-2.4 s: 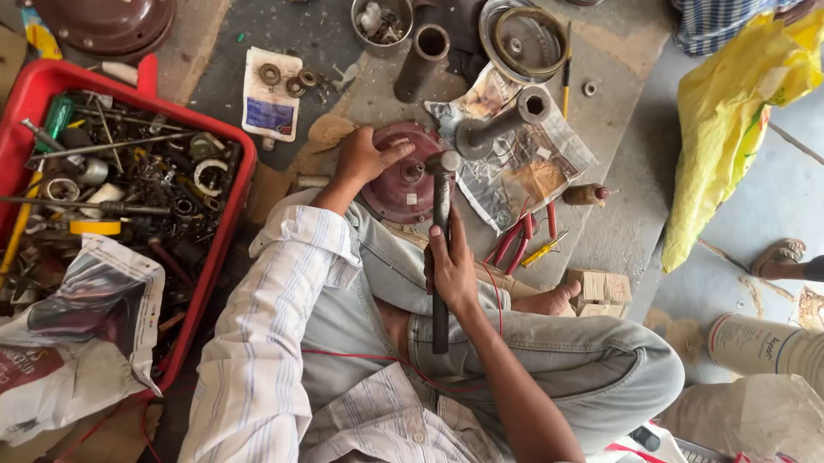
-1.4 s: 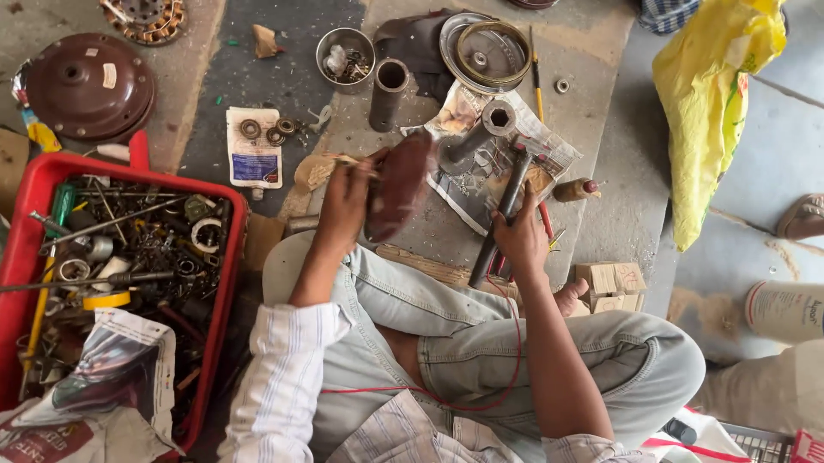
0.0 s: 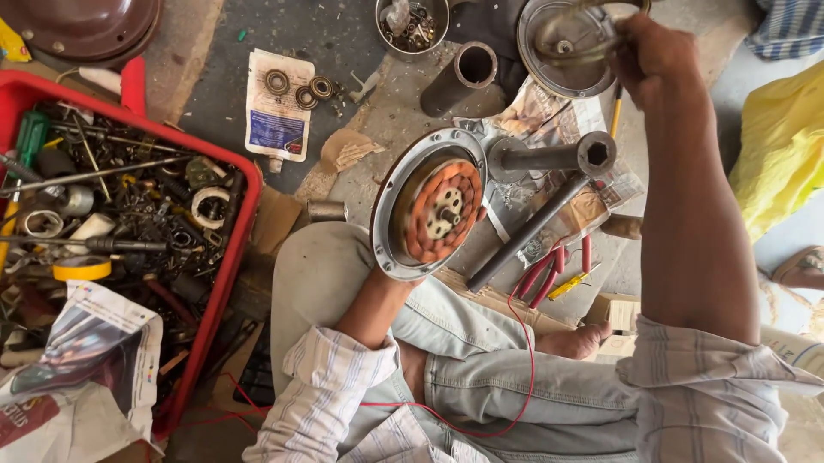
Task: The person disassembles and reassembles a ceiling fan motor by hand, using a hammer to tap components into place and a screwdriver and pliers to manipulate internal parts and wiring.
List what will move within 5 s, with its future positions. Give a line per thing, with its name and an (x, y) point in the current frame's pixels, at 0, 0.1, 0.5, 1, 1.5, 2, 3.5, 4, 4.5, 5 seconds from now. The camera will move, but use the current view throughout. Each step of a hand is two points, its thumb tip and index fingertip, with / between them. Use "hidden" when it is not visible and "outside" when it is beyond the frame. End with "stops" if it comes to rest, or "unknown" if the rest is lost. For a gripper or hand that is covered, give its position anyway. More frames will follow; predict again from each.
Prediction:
maroon fan motor housing with copper stator: (431, 206) (428, 208) (434, 206) (433, 213) (437, 205) (436, 212) (428, 222) (440, 221) (438, 232) (451, 220)
hammer with dark metal handle: (530, 229) (530, 229) (530, 229) (530, 229) (530, 229) hidden (549, 189) (592, 273) (507, 290) (462, 367)
brass-coloured rotor ring: (582, 33) (586, 37) outside (430, 314) (401, 264) (430, 239) (415, 249) (431, 253) (430, 267) (443, 247)
left hand: (403, 176)/(449, 165) (403, 177)/(448, 167) (405, 183)/(452, 169) (410, 188)/(461, 172) (430, 194)/(462, 172) (420, 197)/(470, 195) (415, 261)/(448, 221) (423, 193)/(486, 185) (423, 200)/(478, 187) (441, 212)/(479, 205)
right hand: (625, 22)/(624, 31) (624, 0)/(625, 4) outside (436, 302)/(487, 205) (396, 275)/(438, 166) (447, 241)/(505, 170) (540, 214)/(571, 207) (605, 260)/(590, 252) (517, 289)/(543, 227) (472, 358)/(482, 309)

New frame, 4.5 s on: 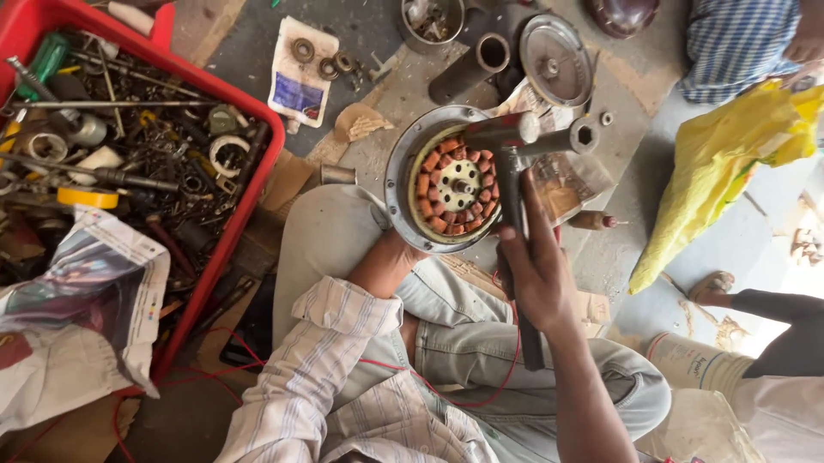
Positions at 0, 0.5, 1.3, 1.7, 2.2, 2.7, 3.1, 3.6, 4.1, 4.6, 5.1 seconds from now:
maroon fan motor housing with copper stator: (448, 180) (456, 177) (444, 169) (433, 171) (440, 170) (416, 162) (446, 173) (442, 174) (441, 174) (443, 178) (365, 147)
hammer with dark metal handle: (515, 219) (479, 263) (472, 296) (545, 281) (544, 265) (532, 248) (538, 194) (522, 200) (522, 200) (522, 200) (551, 228)
brass-coloured rotor ring: (456, 185) (465, 180) (449, 172) (435, 175) (445, 174) (420, 165) (449, 176) (443, 176) (443, 176) (448, 181) (367, 145)
left hand: (439, 149)/(488, 142) (448, 169)/(482, 167) (434, 206)/(450, 195) (405, 173)/(445, 165) (427, 140)/(485, 136) (398, 131)/(461, 121) (439, 234)/(440, 192) (436, 238)/(439, 200) (409, 185)/(437, 162) (386, 146)/(426, 122) (377, 124)/(415, 93)
right hand: (515, 233)/(541, 182) (472, 287)/(489, 238) (468, 324)/(473, 286) (518, 305)/(543, 266) (520, 280)/(548, 241) (519, 247)/(539, 218) (503, 214)/(506, 201) (428, 191)/(430, 175) (419, 193)/(429, 172) (431, 210)/(456, 188) (507, 251)/(536, 238)

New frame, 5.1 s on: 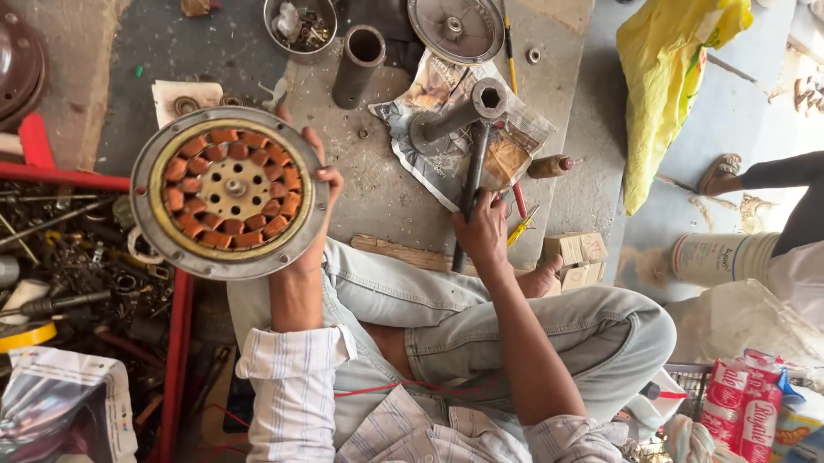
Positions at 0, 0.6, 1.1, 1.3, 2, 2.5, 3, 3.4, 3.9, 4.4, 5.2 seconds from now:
maroon fan motor housing with copper stator: (232, 193) (218, 183) (234, 171) (231, 169) (227, 168) (285, 152) (297, 167) (240, 170) (246, 160) (245, 167) (344, 170)
hammer with dark metal handle: (472, 183) (502, 98) (473, 131) stops
brass-coloured rotor ring: (233, 190) (218, 183) (236, 172) (234, 171) (234, 161) (297, 148) (309, 164) (249, 167) (259, 158) (258, 165) (354, 168)
round motor cover with grey inside and cream rim: (456, 22) (456, 22) (463, 6) (475, 8) (444, 59) (444, 59) (444, 59) (444, 59) (444, 59) (444, 59) (556, 71)
flanged metal pipe stand with hex hole: (457, 116) (457, 116) (457, 116) (457, 116) (457, 116) (457, 116) (457, 116) (429, 103) outside (377, 11) (377, 11)
left hand: (232, 165)/(257, 116) (234, 147)/(249, 97) (245, 135)/(265, 87) (242, 133)/(264, 86) (216, 145)/(234, 102) (257, 146)/(286, 109) (270, 145)/(309, 119) (223, 142)/(260, 95) (221, 141)/(252, 94) (224, 141)/(267, 95) (291, 153)/(347, 134)
right hand: (457, 213)/(480, 189) (489, 127)/(509, 123) (488, 35)/(484, 42) (506, 39)/(507, 38) (354, 140)/(324, 107) (331, 149)/(323, 132) (324, 172)/(305, 125) (443, 102)/(446, 71) outside (425, 24)/outside (570, 134)/(581, 114)

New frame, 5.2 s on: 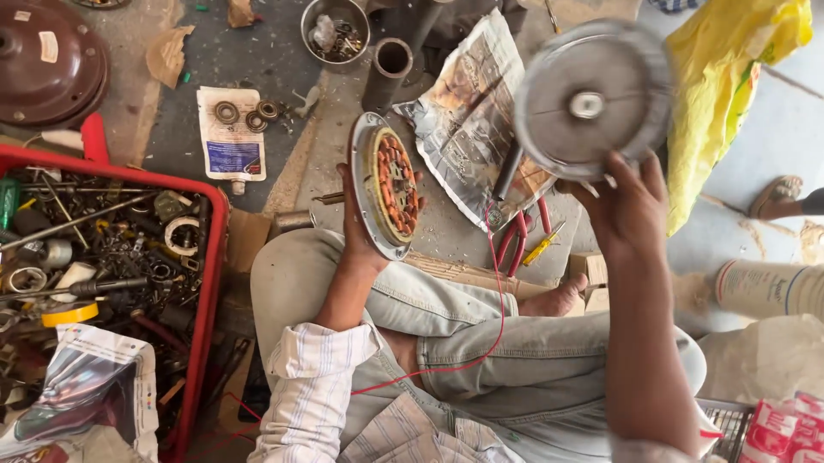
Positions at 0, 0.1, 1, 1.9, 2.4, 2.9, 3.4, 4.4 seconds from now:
maroon fan motor housing with copper stator: (384, 186) (383, 185) (358, 184) (405, 196) (446, 209) (451, 209) (452, 211) (389, 216)
brass-coloured rotor ring: (394, 185) (392, 184) (369, 182) (418, 197) hidden hidden hidden hidden
round motor cover with grey inside and cream rim: (595, 100) (634, 126) (512, 179) (491, 203) (473, 211) (478, 211) (477, 211) (413, 212)
left hand: (337, 171)/(388, 152) (340, 172)/(388, 151) (322, 179)/(359, 155) (366, 172)/(415, 168) (409, 184)/(425, 154) (413, 186)/(428, 156) (416, 191)/(429, 159) (400, 190)/(445, 179)
right hand: (613, 157)/(627, 136) (631, 199)/(627, 175) (521, 207)/(529, 167) (523, 190)/(476, 173) (503, 208)/(450, 192) (500, 199)/(455, 183) (495, 195)/(452, 185) (428, 144)/(454, 90)

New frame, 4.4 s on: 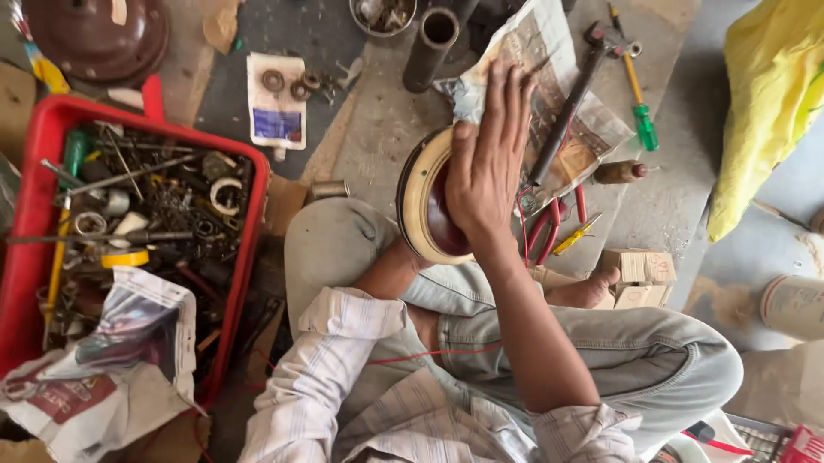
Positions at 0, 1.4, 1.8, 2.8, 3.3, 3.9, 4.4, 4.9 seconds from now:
maroon fan motor housing with copper stator: (415, 197) (453, 189) (441, 179) (420, 183) (437, 186) (445, 194) stops
brass-coloured rotor ring: hidden (467, 189) (451, 180) (430, 188) (448, 191) (459, 199) (473, 203) (469, 197)
round motor cover with grey inside and cream rim: (444, 195) (484, 189) (527, 171) (521, 145) (488, 134) stops
left hand: (429, 170)/(476, 162) (420, 162)/(461, 138) (419, 167)/(454, 157) (407, 153)/(461, 132) (411, 180)/(456, 149) (409, 164)/(447, 137) (415, 170)/(455, 142) (409, 165)/(452, 139)
right hand: (466, 124)/(500, 66) (450, 260)/(510, 158) (540, 235)/(530, 177) (550, 170)/(581, 149) (463, 209)/(471, 196) (494, 206)/(486, 202) (492, 210)/(496, 216) (486, 217)/(492, 203)

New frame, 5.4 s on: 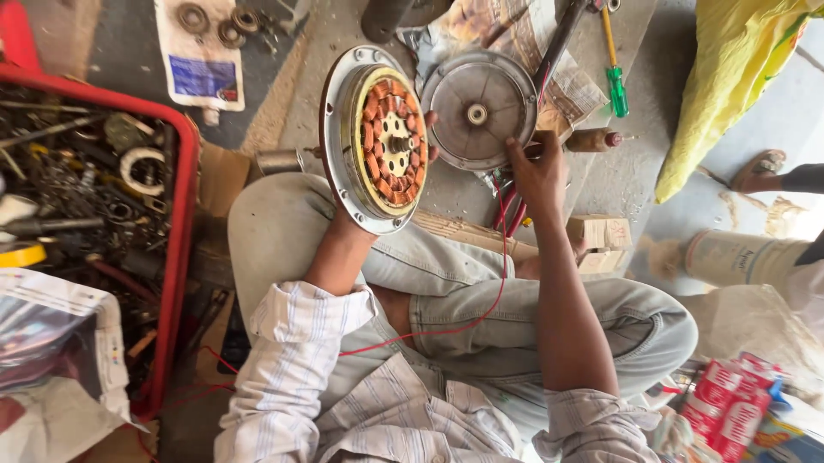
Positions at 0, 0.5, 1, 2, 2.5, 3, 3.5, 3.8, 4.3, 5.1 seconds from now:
maroon fan motor housing with copper stator: (375, 140) (388, 137) (414, 151) (467, 180) (450, 187) (466, 110) (459, 106) (460, 103) (457, 100) (469, 104)
brass-coloured rotor ring: (388, 141) (398, 137) (428, 152) hidden hidden hidden hidden hidden hidden hidden
round motor cover with grey inside and cream rim: (479, 112) (721, 103) (566, 181) (510, 184) (514, 201) hidden hidden hidden hidden hidden
left hand: (355, 129)/(395, 95) (340, 113)/(389, 87) (368, 115)/(426, 112) (461, 159)/(435, 112) (450, 131)/(420, 100) (470, 90)/(441, 68) (468, 104)/(428, 58) (464, 77)/(414, 53) (464, 79)/(410, 51) (449, 59)/(430, 54)
right hand: (512, 142)/(531, 139) (696, 215)/(712, 142) (598, 179)/(561, 143) (471, 162)/(445, 139) (480, 171)/(448, 155) (499, 116)/(499, 104) (493, 104)/(504, 89) (484, 97)/(509, 84) (497, 98)/(510, 76) (526, 98)/(521, 86)

